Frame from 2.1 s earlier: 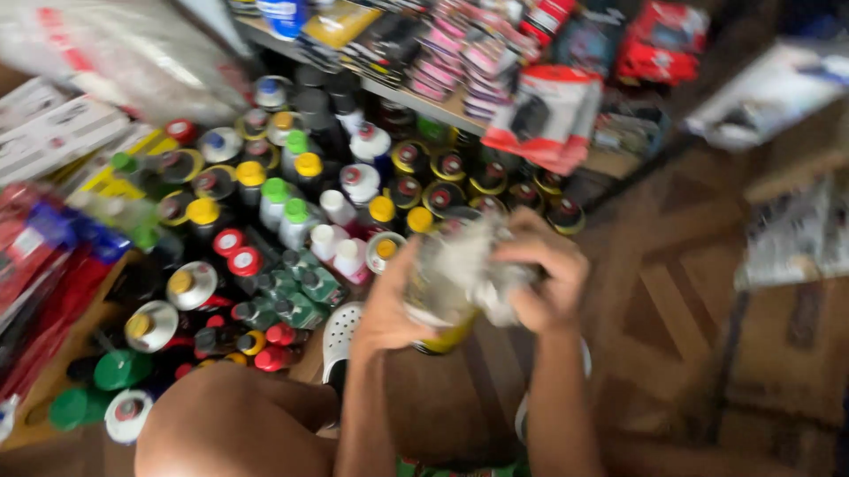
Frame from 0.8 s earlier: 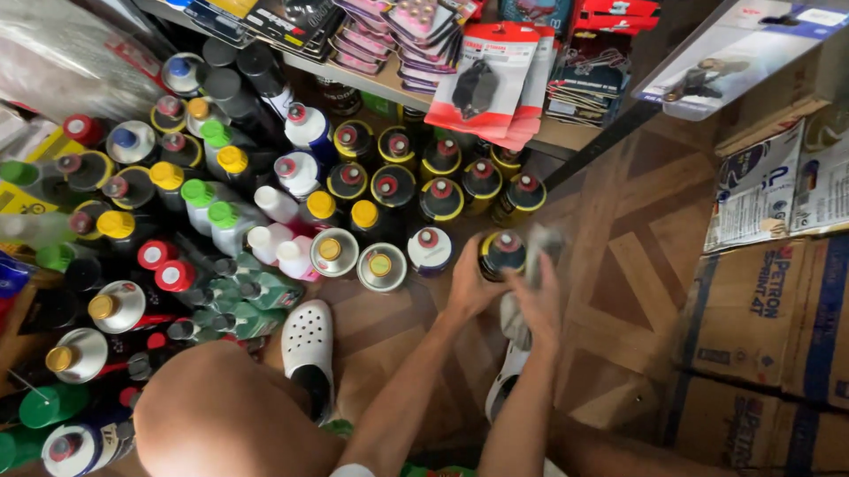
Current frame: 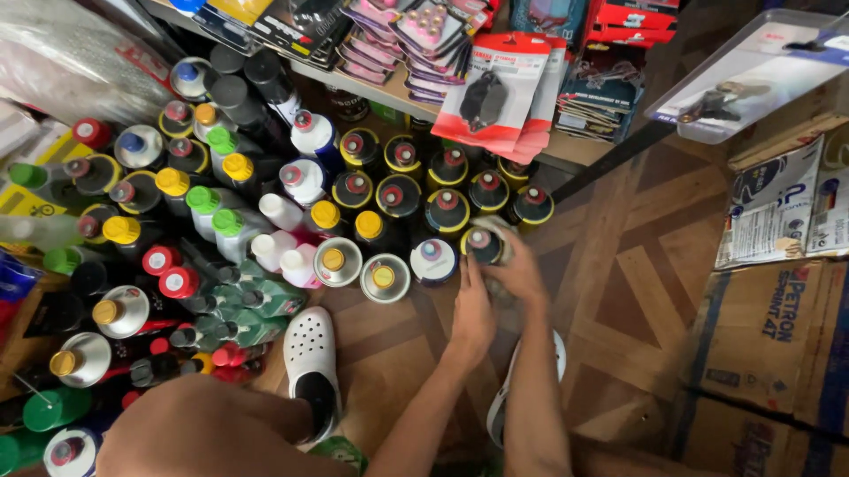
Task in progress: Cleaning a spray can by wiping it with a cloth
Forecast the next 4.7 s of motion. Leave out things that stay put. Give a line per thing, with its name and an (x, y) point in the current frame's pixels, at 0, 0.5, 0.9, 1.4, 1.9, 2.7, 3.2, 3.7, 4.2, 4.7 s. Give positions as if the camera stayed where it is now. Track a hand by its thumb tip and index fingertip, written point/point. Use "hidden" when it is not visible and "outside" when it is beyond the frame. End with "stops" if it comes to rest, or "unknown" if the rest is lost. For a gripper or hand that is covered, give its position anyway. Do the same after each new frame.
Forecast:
yellow and black spray can: (532, 207) (531, 200) (555, 224) (594, 335) (423, 268) (396, 294) (391, 312) (386, 301) (368, 280) (360, 335)
beige cloth: (501, 245) (526, 245) (547, 268) (655, 358) (459, 311) (583, 328) (563, 297) (447, 303) (427, 269) (475, 268)
left hand: (484, 300)/(471, 254) (509, 321)/(487, 294) (511, 334)/(462, 311) (539, 365)/(564, 265) (456, 301)/(433, 247) (413, 283)/(391, 248) (424, 297)/(396, 248) (430, 293)/(412, 253) (408, 291)/(392, 249) (428, 311)/(395, 248)
right hand: (468, 266)/(488, 226) (505, 208)/(557, 193) (526, 230)/(563, 208) (618, 353)/(602, 246) (462, 312)/(511, 271) (629, 293)/(637, 264) (625, 312)/(615, 276) (422, 344)/(444, 282) (405, 340)/(397, 290) (416, 324)/(436, 278)

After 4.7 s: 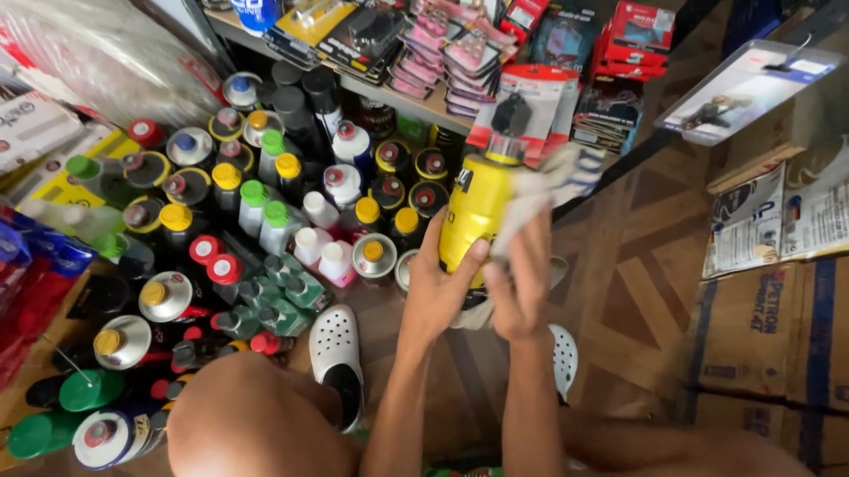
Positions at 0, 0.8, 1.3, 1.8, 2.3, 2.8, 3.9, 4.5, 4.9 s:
yellow and black spray can: (478, 215) (499, 233) (496, 234) (491, 252) (504, 256) (510, 251) (515, 258) (518, 271) (527, 298)
beige cloth: (537, 199) (566, 205) (558, 230) (545, 248) (545, 275) (555, 264) (584, 257) (588, 288) (564, 250)
left hand: (489, 244)/(454, 205) (500, 253)/(463, 215) (519, 286)/(487, 214) (471, 262)/(468, 228) (479, 267)/(473, 227) (525, 289)/(491, 214) (527, 312)/(491, 221) (538, 328)/(498, 234) (517, 368)/(518, 256)
right hand: (483, 250)/(507, 206) (514, 260)/(544, 220) (527, 285)/(536, 239) (527, 292)/(517, 269) (552, 285)/(532, 255) (554, 247)/(552, 206) (545, 282)/(582, 245) (556, 335)/(547, 288) (549, 285)/(606, 302)

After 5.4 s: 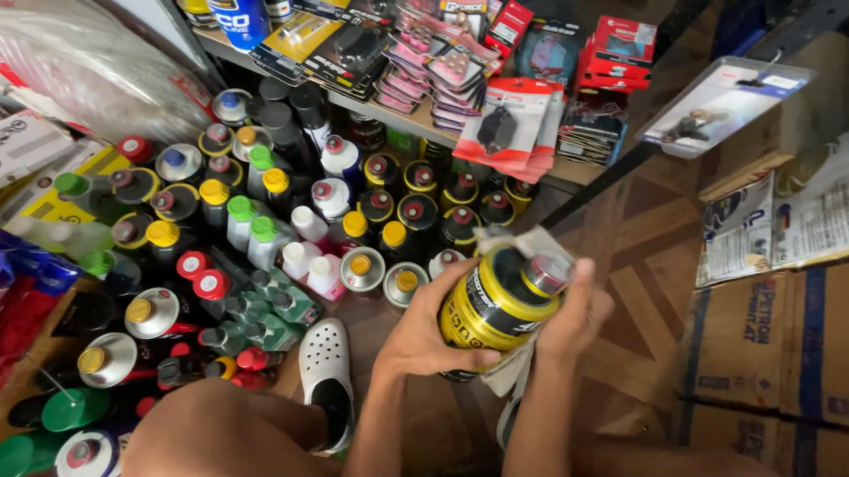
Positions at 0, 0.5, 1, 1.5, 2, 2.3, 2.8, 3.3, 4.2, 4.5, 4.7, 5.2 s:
yellow and black spray can: (501, 302) (498, 319) (492, 275) (483, 310) (459, 249) (450, 223) (550, 269) (581, 277) (535, 233) stops
beige cloth: (528, 252) (524, 245) (528, 231) (496, 239) (510, 252) (434, 337) (611, 285) (572, 339) (530, 289) (559, 288) (580, 280) (522, 259)
left hand: (497, 363)/(491, 272) (497, 354)/(500, 276) (495, 333)/(462, 238) (471, 332)/(476, 277) (475, 282)/(437, 223) (493, 284)/(412, 193) (547, 325)/(527, 244) (551, 332)/(545, 278) (501, 308)/(497, 287) (501, 312)/(493, 292) (495, 314)/(488, 295) (491, 315)/(478, 294)
right hand: (581, 255)/(550, 287) (557, 269)/(514, 248) (547, 251)/(520, 227) (548, 242)/(495, 223) (500, 272)/(505, 237) (493, 254)/(461, 245) (538, 336)/(571, 239) (554, 298)/(598, 271) (516, 256)/(536, 234) (558, 243)/(572, 236) (564, 234)/(572, 228) (502, 226)/(507, 189)

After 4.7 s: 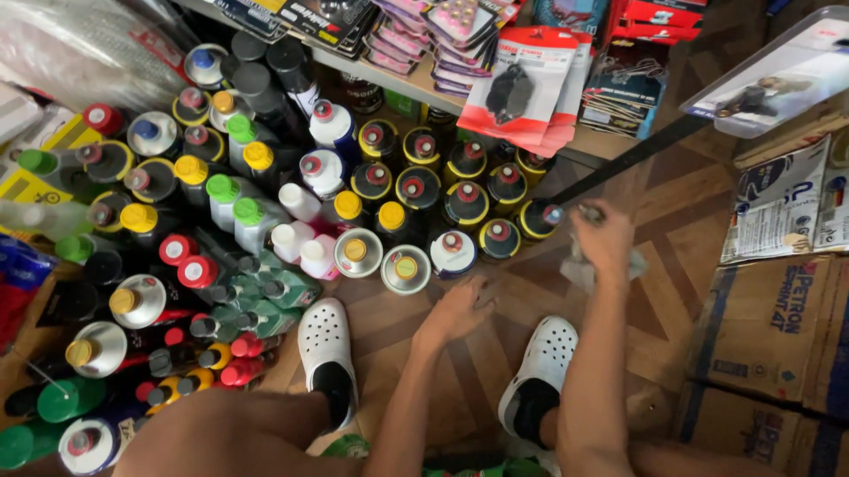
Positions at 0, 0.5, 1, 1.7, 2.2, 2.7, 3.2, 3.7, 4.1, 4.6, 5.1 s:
yellow and black spray can: (505, 184) (504, 182) (505, 173) (497, 246) (401, 272) (363, 239) (382, 258) (394, 260) (395, 259) (431, 271) (412, 248)
beige cloth: (590, 262) (526, 239) (527, 228) (581, 271) (569, 213) (487, 249) (695, 232) (589, 250) (569, 297) (518, 281) (539, 348)
left hand: (495, 306)/(487, 281) (490, 306)/(476, 279) (475, 302)/(470, 271) (494, 293)/(444, 199) (431, 287)/(412, 220) (353, 242)/(349, 220) (385, 258)/(380, 222) (403, 259)/(389, 223) (405, 262)/(397, 229) (458, 272)/(442, 236) (411, 242)/(411, 223)
right hand: (574, 211)/(584, 203) (504, 203)/(510, 158) (503, 206)/(497, 168) (556, 259)/(519, 185) (680, 189)/(694, 130) (534, 232)/(534, 185) outside (662, 296)/(652, 248) (547, 265)/(522, 226) (501, 225)/(491, 209) (459, 308)/(474, 232)

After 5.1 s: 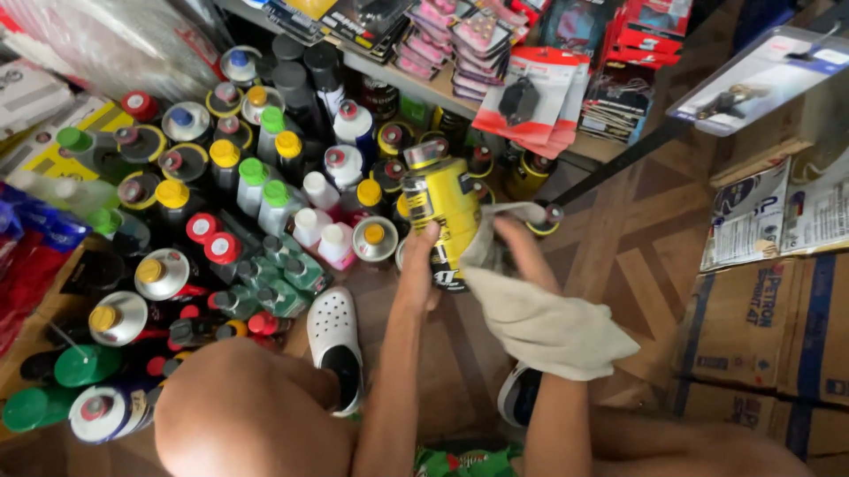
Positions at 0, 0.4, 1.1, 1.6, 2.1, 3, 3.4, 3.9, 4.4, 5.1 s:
yellow and black spray can: (442, 215) (438, 204) (451, 212) (452, 221) (454, 220) (459, 204) (468, 222) (480, 221) (493, 215) (473, 220)
beige cloth: (544, 315) (512, 301) (541, 294) (531, 311) (587, 284) (486, 269) (486, 272) (501, 272) (491, 290) (487, 271)
left hand: (434, 219)/(430, 208) (428, 197)/(429, 200) (462, 192)/(429, 201) (469, 213)/(429, 209) (458, 230)/(450, 206) (456, 242)/(447, 225) (479, 244)/(458, 220) (501, 259)/(468, 223) (505, 256)/(463, 197) (487, 251)/(447, 203)
right hand: (473, 281)/(488, 214) (486, 280)/(504, 236) (502, 307)/(512, 297) (522, 309)/(518, 300) (603, 289)/(628, 295) (473, 265)/(475, 238) (516, 212)/(525, 177) (536, 213)/(542, 189) (498, 262)/(535, 231) (520, 230)/(526, 193)

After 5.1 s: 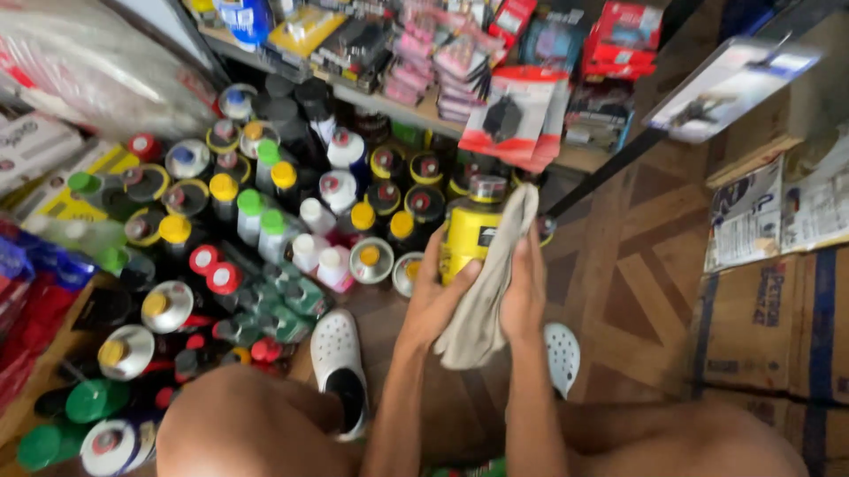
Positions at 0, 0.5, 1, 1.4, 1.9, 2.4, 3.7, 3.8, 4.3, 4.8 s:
yellow and black spray can: (474, 236) (472, 244) (507, 239) (474, 241) (470, 249) (479, 268) (453, 252) (466, 252) (495, 305) (486, 257)
beige cloth: (488, 285) (489, 284) (511, 302) (483, 305) (475, 324) (516, 297) (476, 324) (478, 333) (533, 282) (503, 283)
left hand: (487, 265)/(449, 221) (476, 253)/(453, 225) (526, 280)/(485, 210) (475, 248)/(455, 210) (451, 248)/(433, 209) (505, 284)/(480, 233) (486, 296)/(453, 229) (497, 302)/(458, 223) (503, 355)/(501, 281) (505, 297)/(459, 231)
right hand: (517, 244)/(523, 207) (498, 245)/(527, 196) (514, 282)/(548, 250) (503, 294)/(517, 257) (493, 306)/(514, 271) (528, 252)/(532, 198) (498, 313)/(507, 294) (500, 310)/(507, 291) (565, 262)/(514, 239) (486, 300)/(497, 266)

